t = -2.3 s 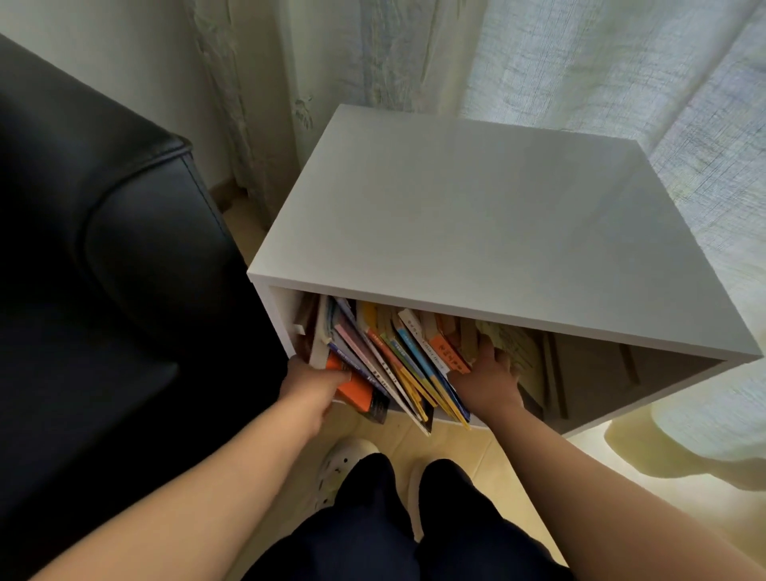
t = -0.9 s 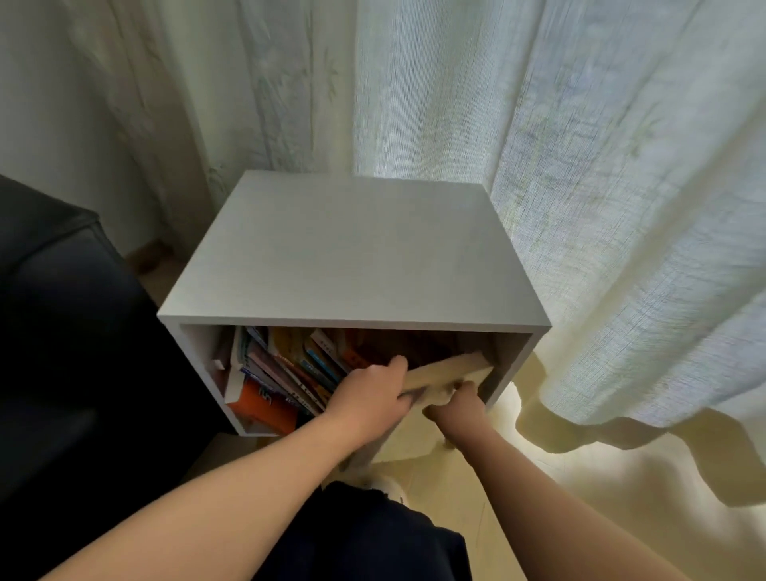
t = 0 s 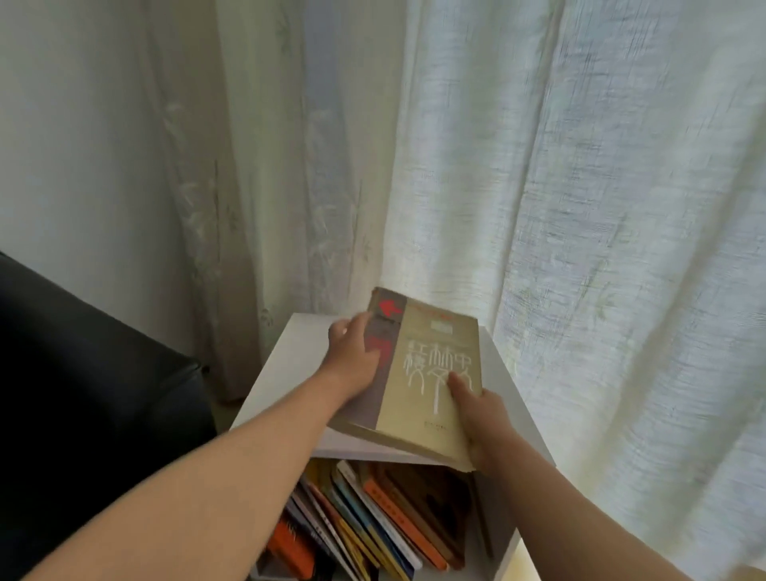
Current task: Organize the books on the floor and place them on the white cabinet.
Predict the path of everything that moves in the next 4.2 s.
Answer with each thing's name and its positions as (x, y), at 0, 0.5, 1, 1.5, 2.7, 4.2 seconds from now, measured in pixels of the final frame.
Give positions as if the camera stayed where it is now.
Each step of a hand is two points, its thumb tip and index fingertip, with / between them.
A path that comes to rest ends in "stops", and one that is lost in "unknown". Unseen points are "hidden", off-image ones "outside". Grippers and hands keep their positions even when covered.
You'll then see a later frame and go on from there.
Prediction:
thick tan book with grey spine: (413, 377) (406, 406) (402, 406) (376, 402) (390, 410) (444, 563)
left hand: (374, 345)/(369, 307) (414, 479)/(409, 426) (383, 392)/(382, 404) (330, 381)/(335, 384) (353, 397)/(351, 413) (387, 546)/(383, 540)
right hand: (445, 375)/(440, 388) (448, 430)/(435, 417) (454, 412)/(442, 415) (434, 418)/(430, 415) (434, 427)/(432, 413) outside

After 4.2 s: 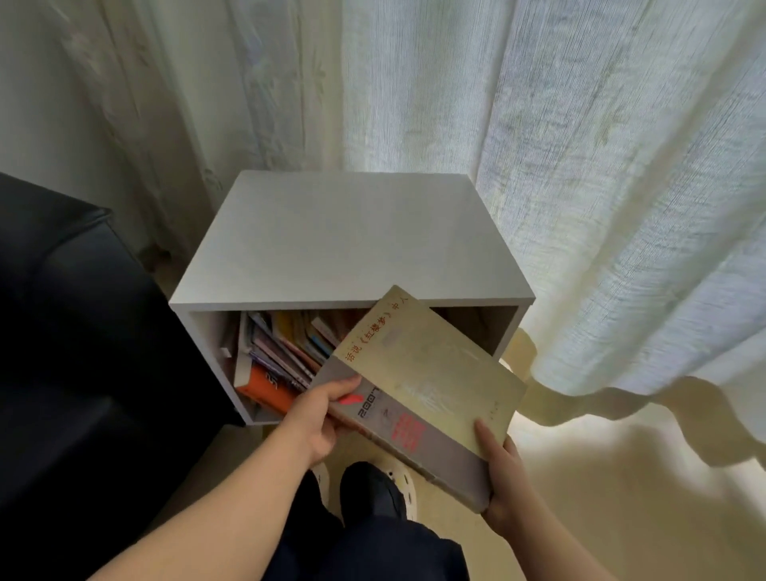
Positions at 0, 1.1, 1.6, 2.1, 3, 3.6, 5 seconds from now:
thick tan book with grey spine: (421, 393) (386, 348) (411, 343) (425, 350) (415, 355) (407, 340) hidden
left hand: (364, 384)/(360, 380) (336, 319)/(318, 316) (374, 308)/(370, 316) (384, 311)/(383, 309) (394, 363)/(370, 342) (382, 351)/(384, 340) outside
right hand: (472, 420)/(469, 420) (451, 364)/(450, 362) (451, 375)/(446, 379) (448, 376)/(444, 379) (428, 378)/(422, 384) (420, 357)/(417, 359) outside

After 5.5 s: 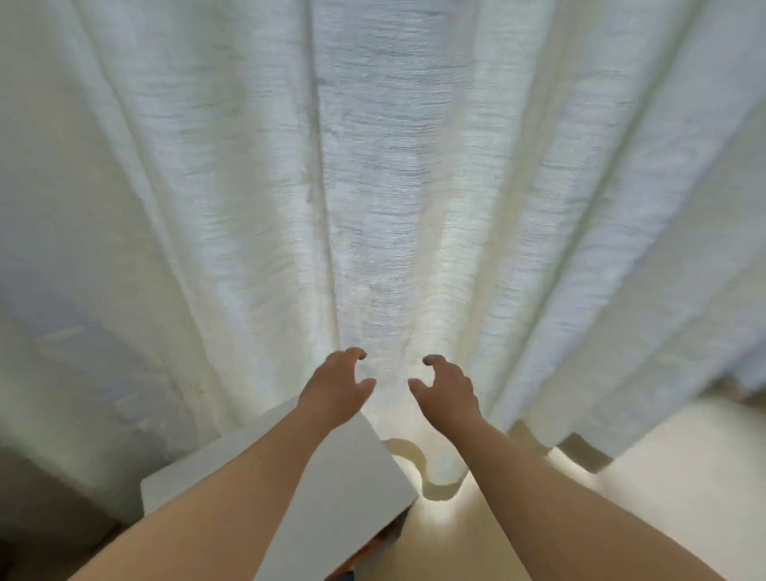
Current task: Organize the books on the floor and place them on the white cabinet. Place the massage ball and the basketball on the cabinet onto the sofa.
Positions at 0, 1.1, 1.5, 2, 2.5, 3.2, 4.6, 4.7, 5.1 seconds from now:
left hand: (374, 376)/(365, 348) outside outside outside outside outside outside outside outside
right hand: (413, 375)/(422, 354) outside outside outside outside outside outside outside outside

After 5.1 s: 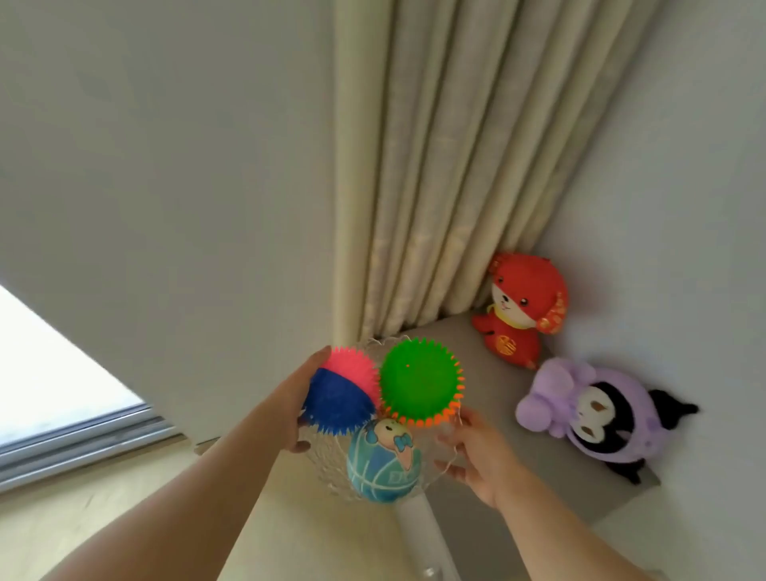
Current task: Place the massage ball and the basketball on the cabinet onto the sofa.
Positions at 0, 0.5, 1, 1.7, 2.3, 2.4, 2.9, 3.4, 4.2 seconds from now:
clear bowl with two spiky balls and a small basketball: (381, 422) (70, 481) outside hidden hidden hidden hidden hidden hidden
left hand: (335, 350)/(323, 384) outside unknown
right hand: (442, 435)/(436, 412) (172, 444)/(159, 408) outside unknown

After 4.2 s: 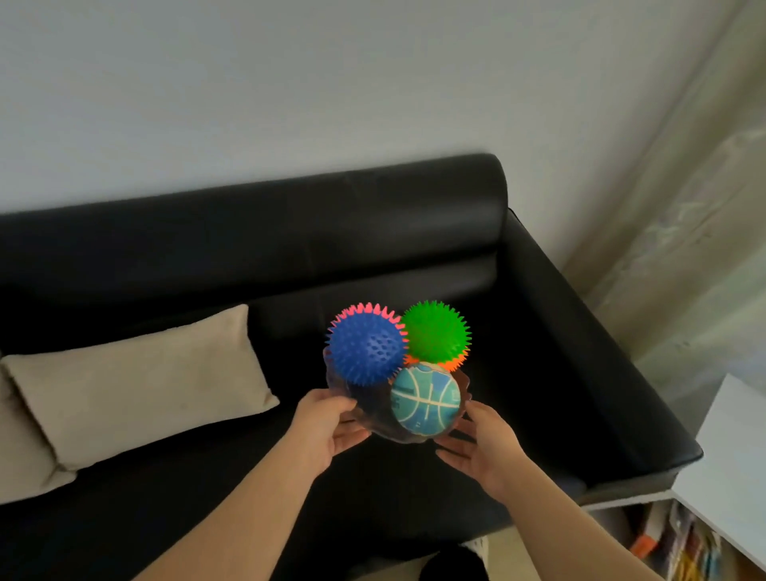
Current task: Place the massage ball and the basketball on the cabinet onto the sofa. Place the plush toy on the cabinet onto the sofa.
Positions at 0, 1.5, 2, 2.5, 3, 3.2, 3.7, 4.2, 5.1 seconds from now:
clear bowl with two spiky balls and a small basketball: (399, 374) (477, 349) (482, 344) stops
left hand: (353, 400)/(352, 392) (455, 366)/(453, 367) (470, 305)/(472, 304) outside unknown
right hand: (459, 406)/(457, 402) (517, 354)/(512, 362) (540, 329)/(539, 333) outside unknown

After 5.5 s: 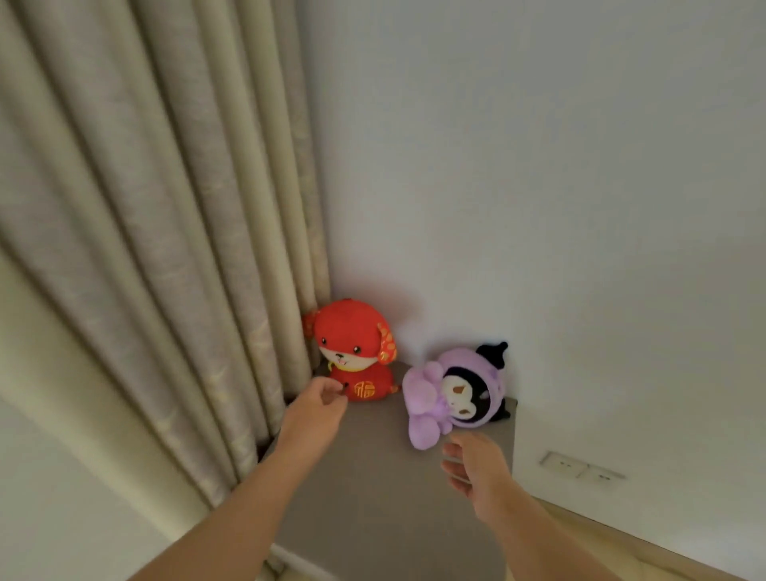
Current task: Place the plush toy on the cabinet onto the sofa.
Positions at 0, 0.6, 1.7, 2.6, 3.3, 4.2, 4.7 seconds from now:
red plush dog: (353, 349) (357, 342) (359, 344) (320, 443) hidden hidden hidden
purple plush with black ears: (455, 393) (455, 393) (439, 402) (417, 436) hidden hidden hidden
left hand: (343, 391)/(346, 387) (392, 323)/(405, 322) (396, 301)/(393, 310) (263, 368)/(286, 393) unknown
right hand: (451, 440)/(447, 440) (460, 382)/(455, 379) (472, 344)/(468, 349) (414, 366)/(411, 374) unknown

